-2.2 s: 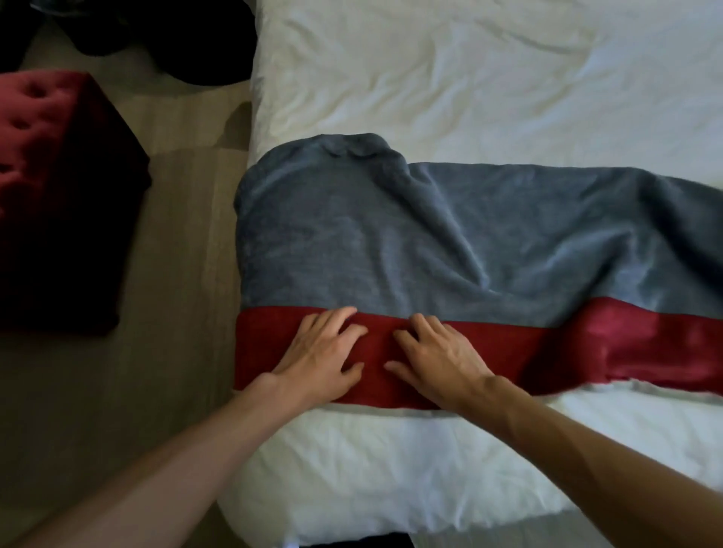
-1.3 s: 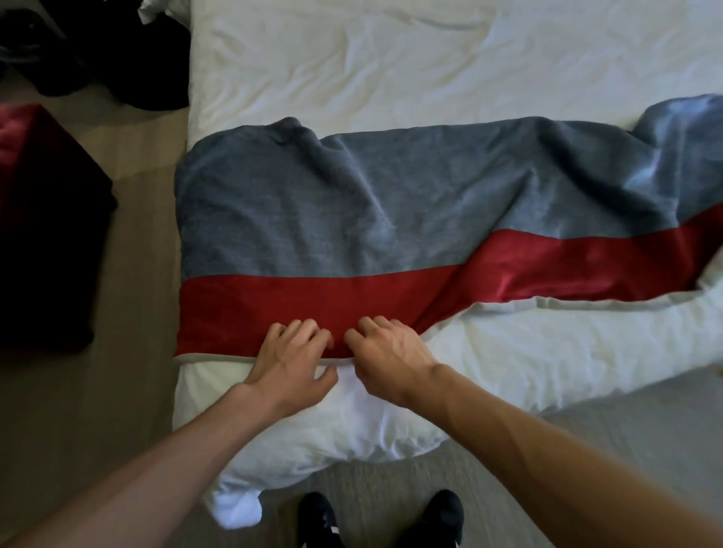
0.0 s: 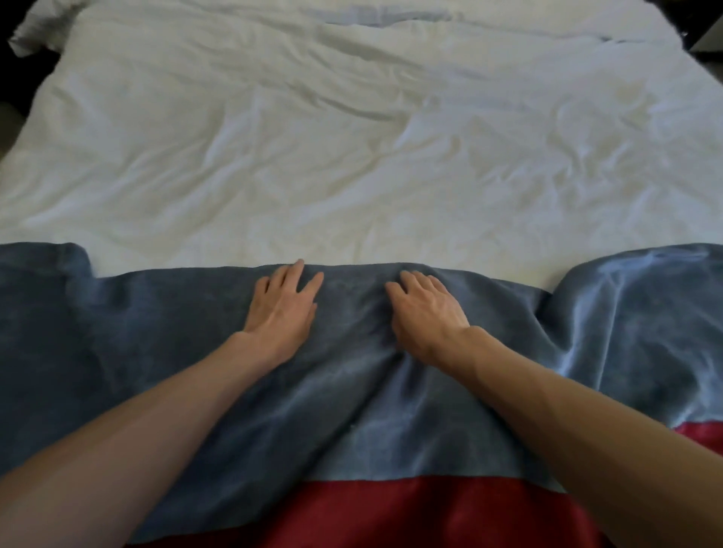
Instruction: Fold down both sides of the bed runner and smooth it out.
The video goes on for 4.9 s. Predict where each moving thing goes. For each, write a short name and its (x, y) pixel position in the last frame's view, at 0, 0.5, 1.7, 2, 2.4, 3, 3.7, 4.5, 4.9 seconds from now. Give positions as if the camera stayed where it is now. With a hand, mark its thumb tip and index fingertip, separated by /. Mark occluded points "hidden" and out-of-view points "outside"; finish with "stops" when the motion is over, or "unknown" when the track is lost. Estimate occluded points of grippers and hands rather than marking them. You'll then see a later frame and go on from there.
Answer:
grey and red bed runner: (373, 373) (365, 369) (385, 369) (385, 369) (400, 389) (461, 419) (606, 428) (606, 428) (638, 356)
left hand: (313, 298)/(317, 266) (305, 264)/(314, 269) (360, 298)/(349, 263) (369, 386)/(357, 337) (410, 524)/(389, 454) outside (616, 506)/(571, 457) (573, 297)/(574, 272) (567, 292)/(554, 274)
right hand: (400, 313)/(394, 292) (405, 278)/(408, 274) (435, 300)/(432, 283) (434, 412)/(433, 394) outside/(445, 519) outside (663, 510)/(646, 482) (670, 300)/(654, 275) (646, 260)/(632, 260)

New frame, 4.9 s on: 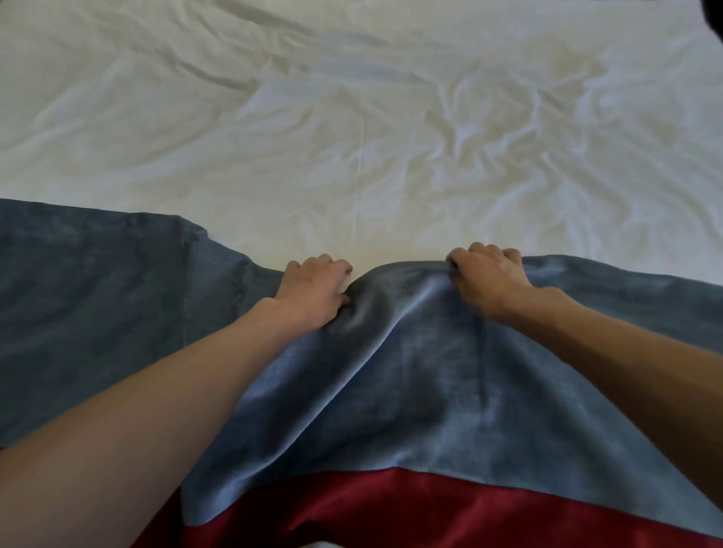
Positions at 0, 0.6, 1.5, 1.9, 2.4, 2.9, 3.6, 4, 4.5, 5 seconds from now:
grey and red bed runner: (373, 379) (425, 348) (478, 368) (528, 410) (508, 412) (473, 396) (489, 371) (484, 361) (559, 417) (559, 417)
left hand: (348, 293)/(349, 271) (387, 237)/(380, 245) (449, 284)/(445, 252) (507, 413)/(491, 361) outside/(495, 519) outside outside outside outside outside
right hand: (456, 265)/(453, 265) (493, 251)/(507, 254) (557, 292)/(553, 253) (605, 449)/(597, 423) outside outside outside outside outside outside

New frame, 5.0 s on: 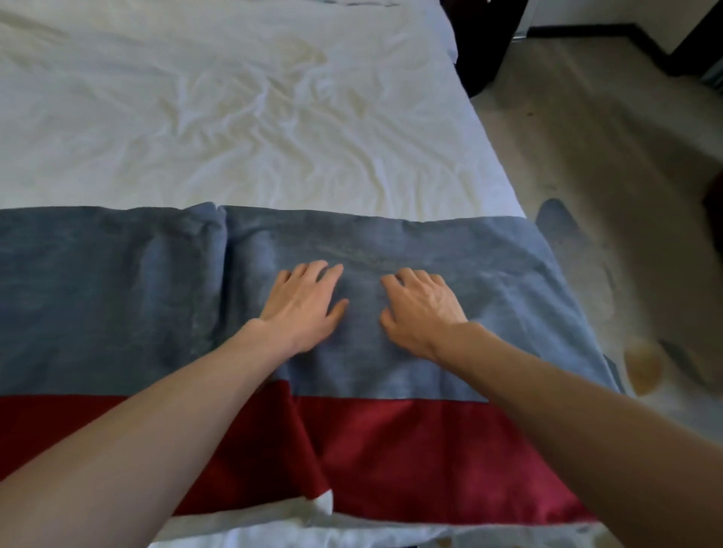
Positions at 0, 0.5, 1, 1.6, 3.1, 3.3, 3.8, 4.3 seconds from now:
grey and red bed runner: (328, 362) (328, 362) (347, 344) (353, 329) (356, 311) (358, 315) (341, 285) (365, 308)
left hand: (348, 296)/(340, 258) (332, 240)/(334, 210) (323, 219)/(326, 214) (360, 191)/(348, 197) (376, 219)/(373, 191) (378, 220)/(373, 194) (412, 284)/(399, 258) (441, 414)/(411, 382)
right hand: (385, 305)/(388, 288) (404, 224)/(395, 221) (386, 225)/(391, 227) (403, 207)/(411, 212) (399, 215)/(405, 191) (399, 219)/(408, 192) (422, 290)/(423, 262) (453, 410)/(451, 367)

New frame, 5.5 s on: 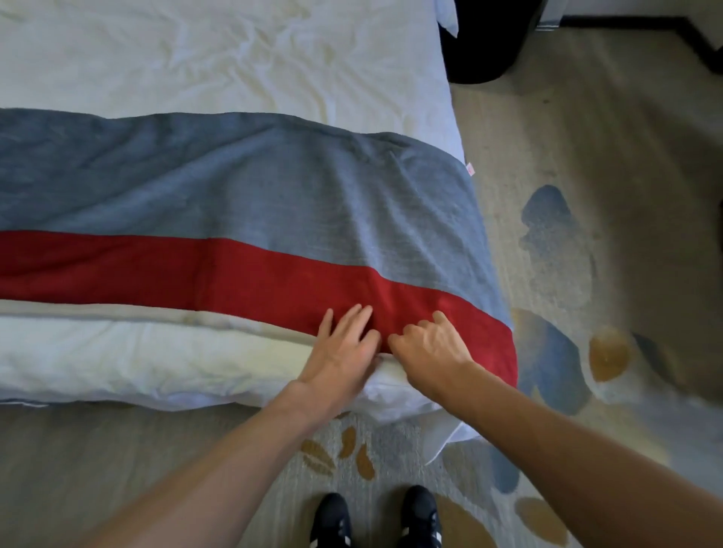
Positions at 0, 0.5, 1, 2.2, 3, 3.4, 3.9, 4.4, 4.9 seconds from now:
grey and red bed runner: (265, 226) (295, 234) (318, 224) (291, 191) (291, 191) (340, 227) (337, 235) (344, 210) (371, 207)
left hand: (373, 348)/(372, 338) (404, 343)/(394, 302) (417, 318)/(408, 271) (405, 215)/(367, 208) (436, 286)/(397, 303) (440, 354)/(408, 361) (457, 366)/(432, 373) (484, 337)/(465, 338) (529, 331)/(513, 341)
right hand: (407, 350)/(401, 353) (428, 384)/(430, 369) (431, 341)/(431, 309) (440, 203)/(416, 187) (460, 179)/(440, 172) (457, 171)/(446, 164) (445, 164)/(447, 164) (461, 133)/(471, 134) (482, 140)/(490, 139)

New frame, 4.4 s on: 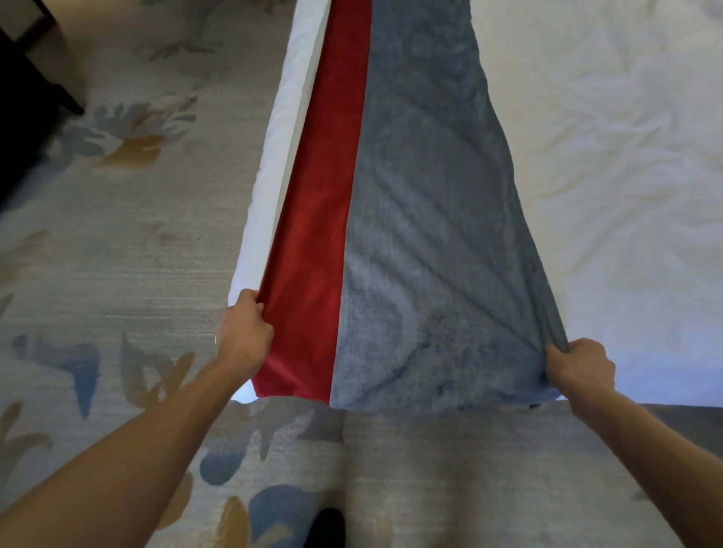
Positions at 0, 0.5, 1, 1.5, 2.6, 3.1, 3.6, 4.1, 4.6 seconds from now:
grey and red bed runner: (407, 220) (422, 252) (411, 238) (408, 237) (412, 259) (410, 227) (422, 211) stops
left hand: (253, 318)/(257, 303) (263, 383)/(260, 370) (272, 341)/(273, 362) (269, 348)/(272, 366) (267, 398)/(267, 420) (339, 340)/(322, 296) (332, 325)/(315, 294) (319, 260)/(332, 226) (359, 230)/(375, 219)
right hand: (550, 347)/(557, 365) (565, 394)/(576, 414) (571, 365)/(572, 378) (574, 379)/(573, 393) (566, 432)/(571, 456) (501, 355)/(521, 317) (491, 340)/(516, 317) (360, 262)/(379, 234) (382, 255)/(407, 235)

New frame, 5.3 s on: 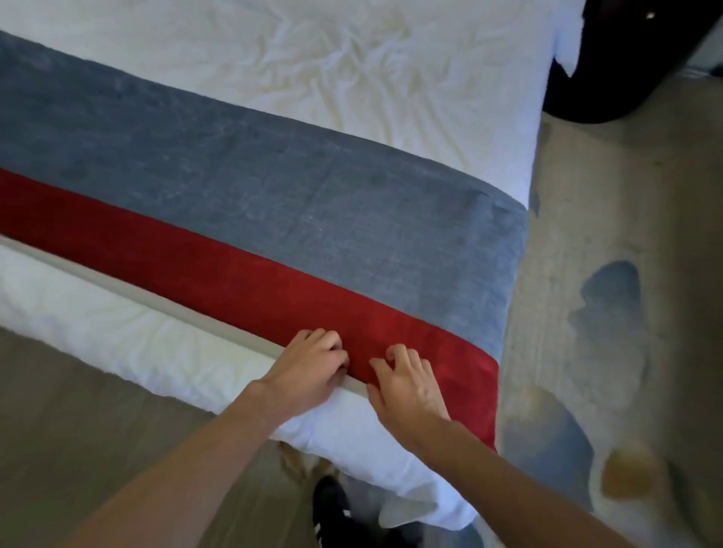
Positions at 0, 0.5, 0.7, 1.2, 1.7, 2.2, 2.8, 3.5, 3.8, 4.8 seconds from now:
grey and red bed runner: (265, 215) (288, 220) (293, 224) (294, 225) (279, 221) (282, 232) (283, 228) (273, 215) (240, 203) (218, 199)
left hand: (346, 366)/(348, 363) (333, 367)/(339, 366) (321, 369)/(327, 370) (304, 393)/(318, 380) (221, 336)/(245, 327) (219, 330)/(222, 325) (139, 384)/(170, 357) (97, 295)/(102, 283) (54, 280)/(47, 269) outside
right hand: (371, 398)/(378, 383) (383, 395)/(373, 378) (388, 432)/(373, 396) (360, 446)/(353, 433) (274, 370)/(270, 356) (245, 385)/(233, 358) (233, 388)/(224, 371) (148, 332)/(138, 309) (120, 320)/(106, 302) (34, 287)/(23, 277)

